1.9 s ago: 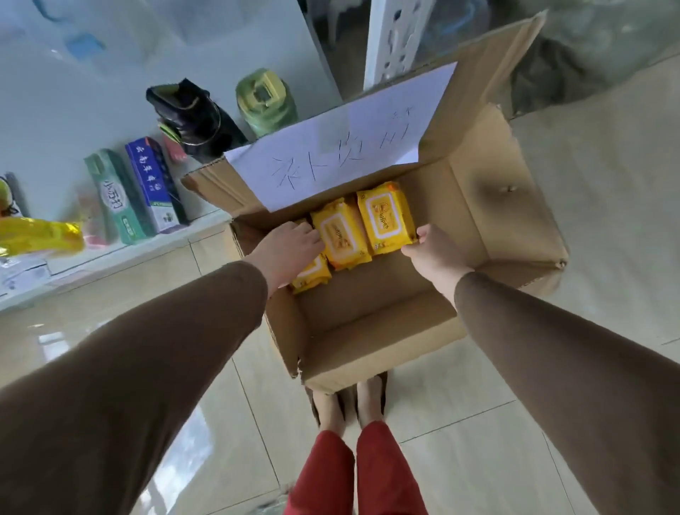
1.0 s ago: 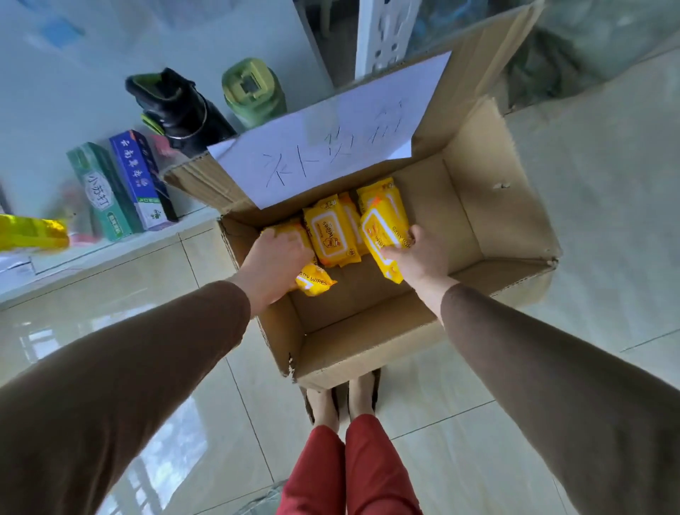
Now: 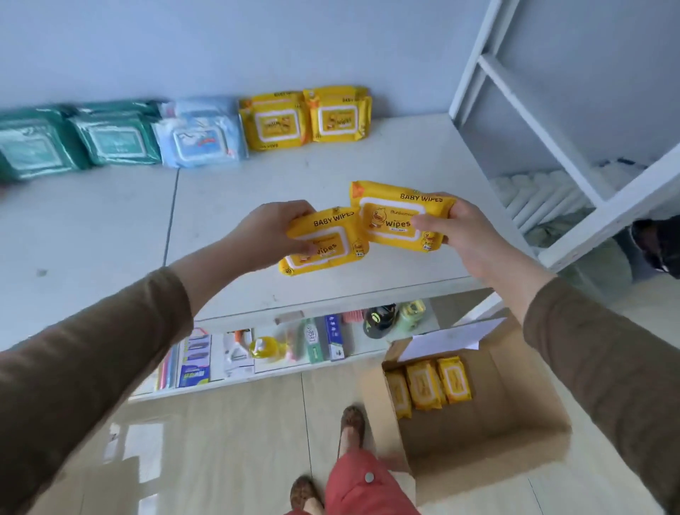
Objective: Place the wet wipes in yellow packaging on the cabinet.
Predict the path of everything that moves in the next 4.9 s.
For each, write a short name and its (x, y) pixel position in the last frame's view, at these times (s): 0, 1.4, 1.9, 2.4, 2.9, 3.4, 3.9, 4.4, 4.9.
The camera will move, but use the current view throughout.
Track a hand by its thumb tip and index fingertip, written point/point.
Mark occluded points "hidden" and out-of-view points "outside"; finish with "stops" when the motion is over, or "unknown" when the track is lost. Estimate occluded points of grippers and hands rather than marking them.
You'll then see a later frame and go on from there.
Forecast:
yellow baby wipes pack: (323, 241) (285, 137) (281, 128) stops
yellow baby wipes pack: (399, 217) (344, 119) stops
yellow baby wipes pack: (398, 394) (398, 394) (398, 394) (398, 394) (398, 394) (397, 396) (442, 403) (393, 308) (310, 161)
yellow baby wipes pack: (424, 385) (424, 385) (424, 385) (424, 385) (424, 385) (423, 381) (473, 395) (469, 302) (386, 149)
left hand: (315, 252)/(317, 228) (289, 145)/(281, 110) (348, 249)/(346, 223) (427, 407)/(430, 384) (407, 395)/(413, 390) (400, 399)/(404, 389) (426, 400)/(429, 387) (378, 319)/(372, 295) (303, 172)/(296, 150)
right hand: (412, 224)/(414, 204) (353, 143)/(380, 129) (423, 260)/(426, 244) (488, 412)/(490, 401) (438, 405)/(449, 400) (419, 391)/(424, 389) (470, 406)/(474, 399) (469, 308)/(474, 294) (391, 157)/(397, 143)

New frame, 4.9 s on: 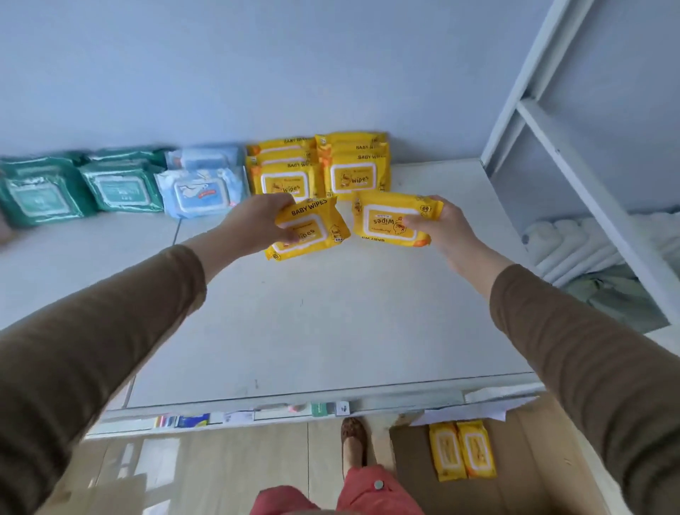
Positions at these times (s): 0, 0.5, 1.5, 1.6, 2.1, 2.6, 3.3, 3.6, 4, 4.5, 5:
yellow baby wipes pack: (306, 229) (295, 197) (294, 185) stops
yellow baby wipes pack: (395, 219) (363, 190) (363, 178) stops
yellow baby wipes pack: (447, 451) (447, 451) (447, 451) (447, 451) (447, 451) (455, 458) (461, 478) (472, 497) (385, 482) (307, 265) (299, 207)
yellow baby wipes pack: (477, 448) (477, 448) (477, 448) (477, 448) (477, 448) (477, 448) (494, 471) (533, 501) (489, 463) (396, 245) (369, 201)
left hand: (300, 239)/(294, 213) (294, 200)/(286, 173) (353, 340)/(350, 299) (382, 398)/(385, 355) (461, 507)/(471, 474) (442, 449)/(459, 440) (454, 483)/(453, 465) outside/(470, 479) (375, 513)/(367, 475) (300, 279)/(295, 253) (302, 214)/(293, 183)
right hand: (402, 224)/(410, 208) (365, 192)/(386, 179) (445, 363)/(451, 338) (481, 419)/(482, 397) (528, 510)/(535, 496) (485, 465)/(501, 467) (495, 487)/(502, 481) outside (502, 493)/(505, 459) (406, 254)/(412, 235) (378, 198)/(390, 189)

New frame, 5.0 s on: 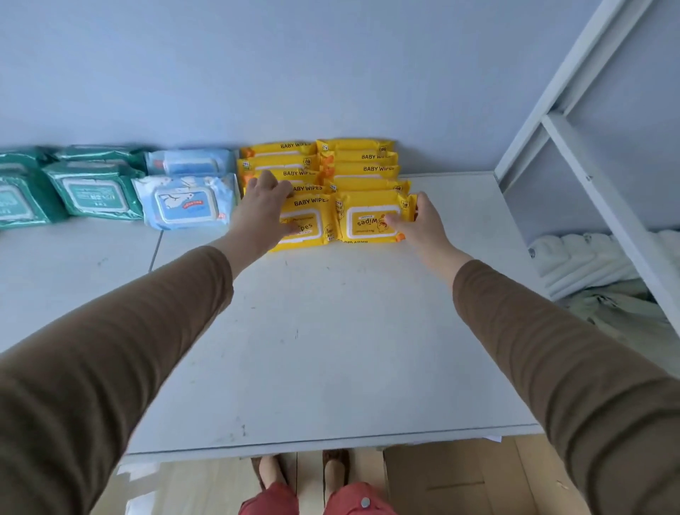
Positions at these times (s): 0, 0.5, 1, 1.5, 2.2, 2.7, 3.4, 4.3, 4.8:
left hand: (299, 232)/(290, 196) (294, 231)/(290, 193) (288, 250)/(283, 208) (205, 386)/(200, 331) (161, 230)/(150, 183) (175, 214)/(164, 169) (16, 210)/(1, 149) outside outside
right hand: (385, 216)/(398, 206) (373, 223)/(400, 210) (373, 248)/(394, 229) (321, 388)/(336, 344) (199, 243)/(199, 199) (197, 213)/(190, 172) (98, 208)/(78, 158) outside outside

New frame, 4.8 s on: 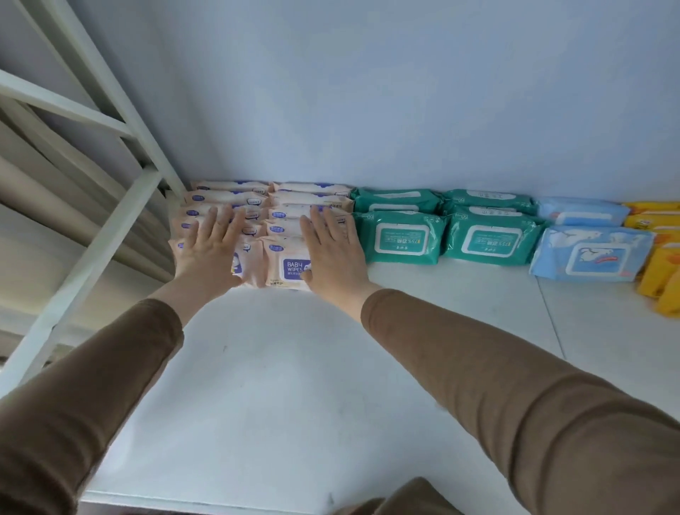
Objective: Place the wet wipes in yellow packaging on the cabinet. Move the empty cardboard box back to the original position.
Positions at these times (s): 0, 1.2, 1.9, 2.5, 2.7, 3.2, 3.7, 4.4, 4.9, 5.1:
left hand: (248, 277)/(238, 207) outside outside outside outside outside outside outside outside outside
right hand: (300, 271)/(305, 218) outside outside outside outside outside outside outside outside outside

